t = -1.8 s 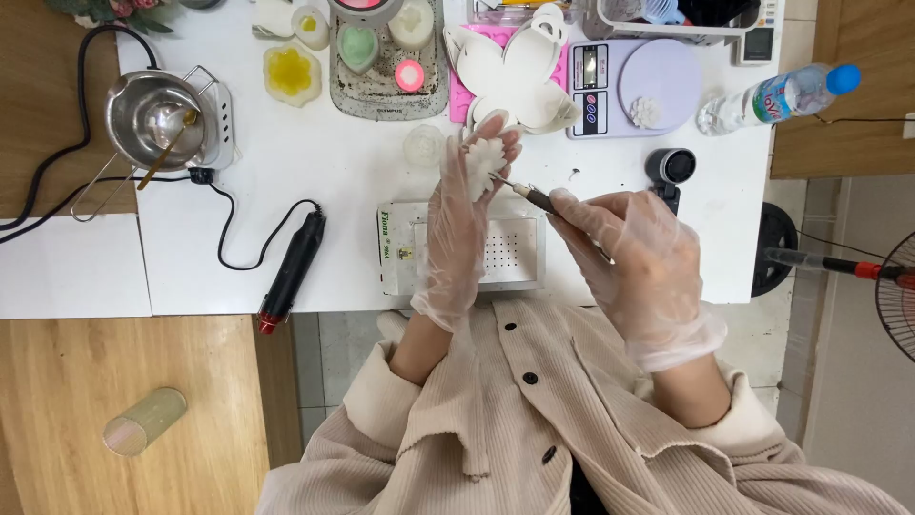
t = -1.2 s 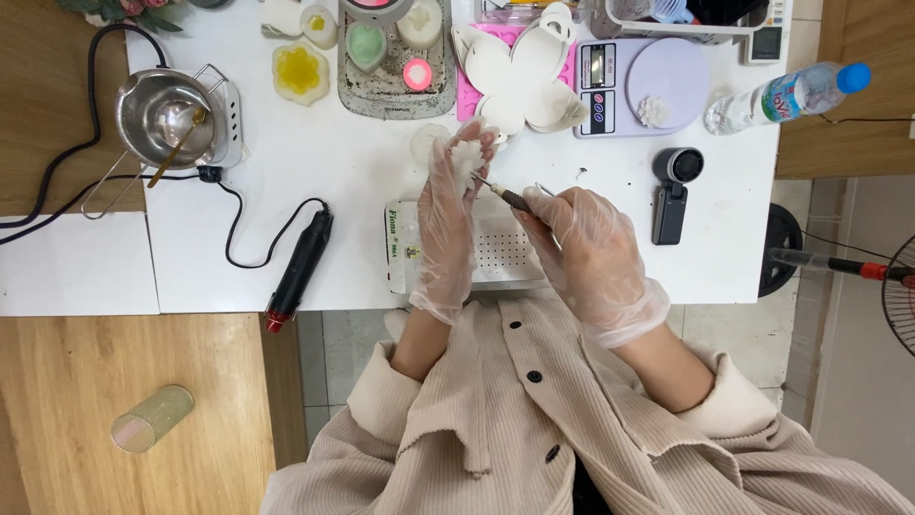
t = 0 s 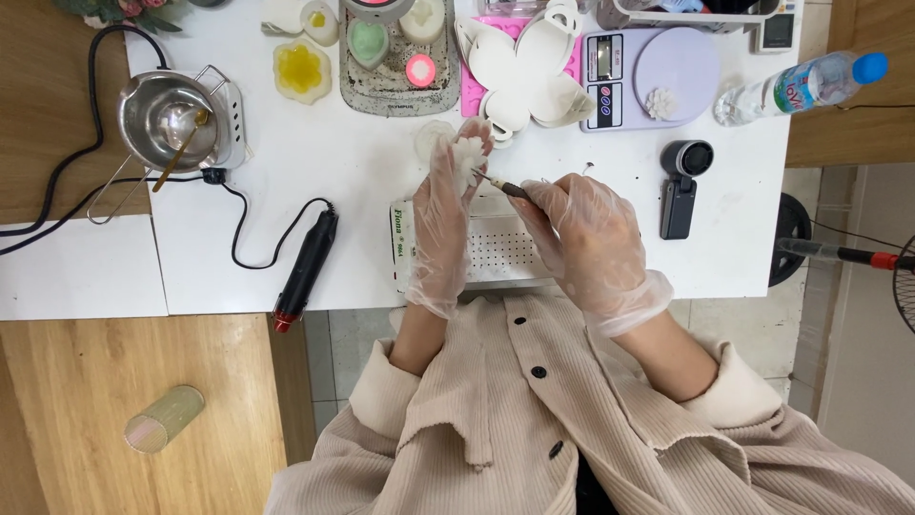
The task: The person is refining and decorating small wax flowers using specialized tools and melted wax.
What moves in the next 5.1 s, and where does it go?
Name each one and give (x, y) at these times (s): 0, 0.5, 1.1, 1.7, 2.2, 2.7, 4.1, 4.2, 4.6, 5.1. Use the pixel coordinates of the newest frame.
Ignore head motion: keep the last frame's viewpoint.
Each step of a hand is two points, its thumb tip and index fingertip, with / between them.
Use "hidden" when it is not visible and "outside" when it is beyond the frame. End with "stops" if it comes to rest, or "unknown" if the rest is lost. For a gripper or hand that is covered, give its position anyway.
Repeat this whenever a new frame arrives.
white wax daisy flower: (467, 157) (470, 158) (471, 159) (472, 158) (476, 159) (475, 159) (479, 143) stops
left hand: (433, 144)/(471, 127) (441, 151)/(465, 131) (440, 145)/(475, 126) (442, 155)/(463, 131) (445, 143)/(483, 124) (445, 141)/(485, 122) (455, 146)/(472, 140) (454, 145)/(470, 138) (456, 146)/(474, 142) (460, 144)/(479, 152)
right hand: (518, 209)/(529, 192) (518, 207)/(537, 202) (513, 206)/(528, 194) (516, 202)/(538, 204) (515, 206)/(534, 199) (509, 206)/(534, 203) (511, 193)/(529, 188) stops

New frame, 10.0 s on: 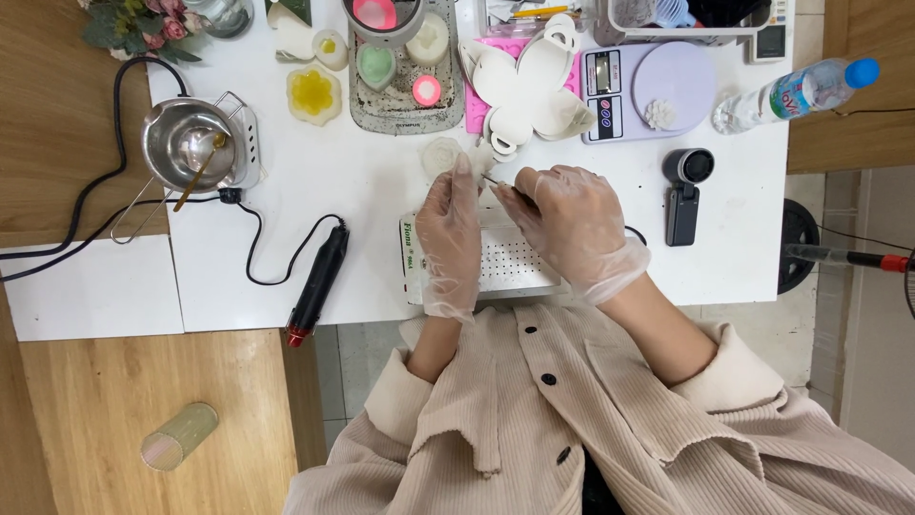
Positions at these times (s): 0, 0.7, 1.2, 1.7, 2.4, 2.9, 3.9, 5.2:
white wax daisy flower: (480, 160) (479, 159) (482, 163) (481, 164) (481, 165) (462, 158) (453, 166) (452, 150)
dark-handled metal carving tool: (513, 190) (506, 188) (506, 188) (506, 189) (510, 191) (504, 197) (589, 165) outside
left hand: (462, 165)/(480, 177) (462, 163)/(477, 166) (466, 167)/(482, 165) (464, 173)/(474, 171) (464, 170)/(480, 170) (461, 149)/(461, 114) (403, 123)/(480, 105) (424, 118)/(462, 115)
right hand: (499, 192)/(531, 205) (501, 195)/(526, 197) (500, 194)/(527, 200) (499, 193)/(532, 204) (498, 192)/(534, 204) (491, 201)/(516, 200) (575, 164)/(599, 167) outside

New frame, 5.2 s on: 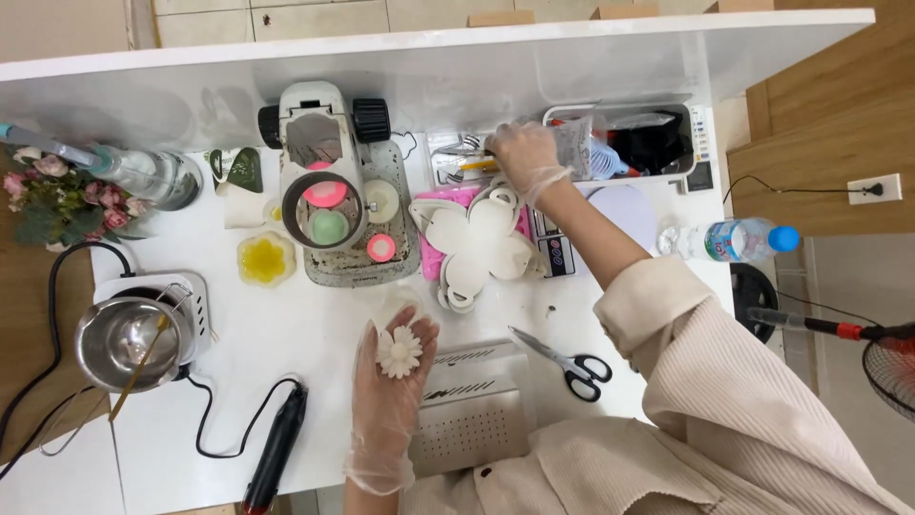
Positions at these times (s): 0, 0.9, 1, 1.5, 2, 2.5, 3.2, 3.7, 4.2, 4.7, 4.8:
white wax daisy flower: (399, 352) (394, 366) (384, 358) (393, 357) (350, 469) (370, 486) (417, 412) (424, 381) (429, 384) (423, 391) (425, 406)
dark-handled metal carving tool: (488, 150) (493, 166) (494, 168) (498, 180) stops
wooden-handled needle awl: hidden hidden (496, 137) (531, 446) outside outside (487, 505) (498, 478) (504, 478) (511, 452) (518, 439)
left hand: (368, 326)/(409, 310) (354, 348)/(398, 318) (348, 341)/(385, 304) (327, 343)/(399, 293) (278, 451)/(364, 403) (312, 484)/(395, 419) (377, 408)/(429, 362) (383, 375)/(435, 329) (392, 381)/(440, 335) (410, 384)/(425, 337) (402, 410)/(414, 353)
right hand: (502, 147)/(497, 144) (486, 159)/(498, 146) (497, 149)/(502, 133) (540, 455)/(549, 437) outside outside (482, 509)/outside (483, 481)/(505, 483) (483, 481)/(507, 479) (497, 469)/(517, 432) (502, 451)/(531, 431)

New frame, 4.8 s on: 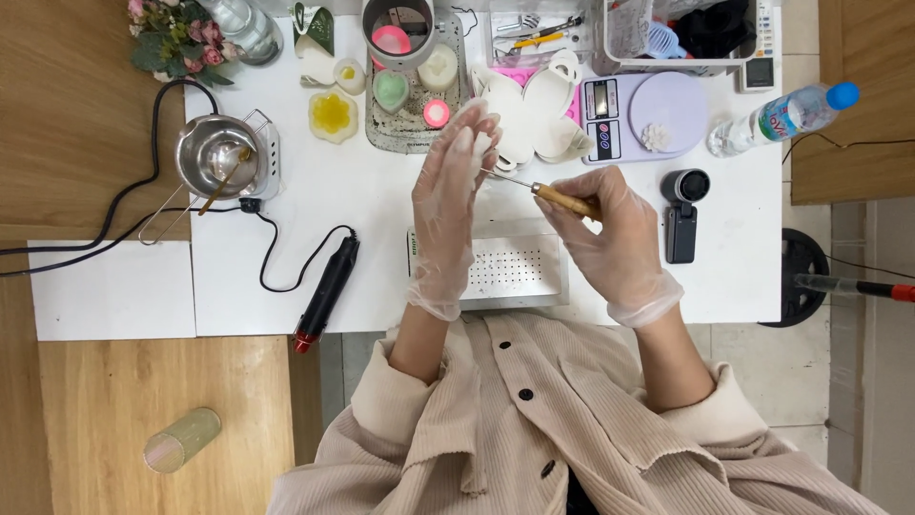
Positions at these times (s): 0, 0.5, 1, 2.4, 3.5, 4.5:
white wax daisy flower: (479, 152) (481, 151) (485, 151) (575, 304) (617, 307) (625, 307)
wooden-handled needle awl: (555, 196) (546, 210) (548, 215) hidden hidden hidden
left hand: (461, 139)/(474, 106) (448, 144)/(487, 108) (451, 138)/(497, 109) (623, 325)/(633, 233) (567, 297)/(563, 262) (526, 354)/(516, 346)
right hand: (540, 205)/(567, 191) (533, 208)/(551, 206) (529, 208)/(550, 220) (597, 298)/(613, 266) (592, 265)/(604, 211) (570, 342)/(581, 273)

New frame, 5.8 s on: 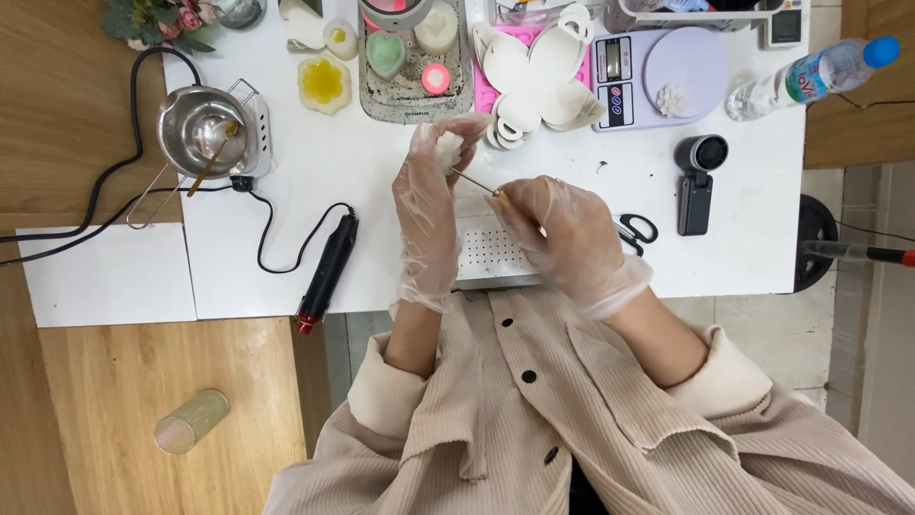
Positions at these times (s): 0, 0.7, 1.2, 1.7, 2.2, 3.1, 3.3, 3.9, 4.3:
white wax daisy flower: (448, 150) (449, 144) (447, 133) (444, 130) (443, 127) (481, 126) (479, 131) (468, 132) (464, 130)
wooden-handled needle awl: (502, 197) (500, 185) (494, 177) (507, 183) (498, 182) (522, 181) (522, 186) (510, 186) (506, 180)
left hand: (428, 132)/(464, 124) (431, 128)/(472, 118) (426, 115)/(465, 99) (418, 113)/(459, 97) (417, 108)/(463, 99) (469, 117)/(504, 84) (470, 118)/(505, 80) (455, 120)/(498, 103) (446, 116)/(488, 98)
right hand: (492, 208)/(511, 201) (494, 189)/(507, 197) (495, 179)/(493, 198) (487, 177)/(493, 190) (483, 178)/(491, 186) (512, 186)/(531, 167) (509, 192)/(525, 174) (500, 188)/(515, 184) (493, 182)/(509, 178)

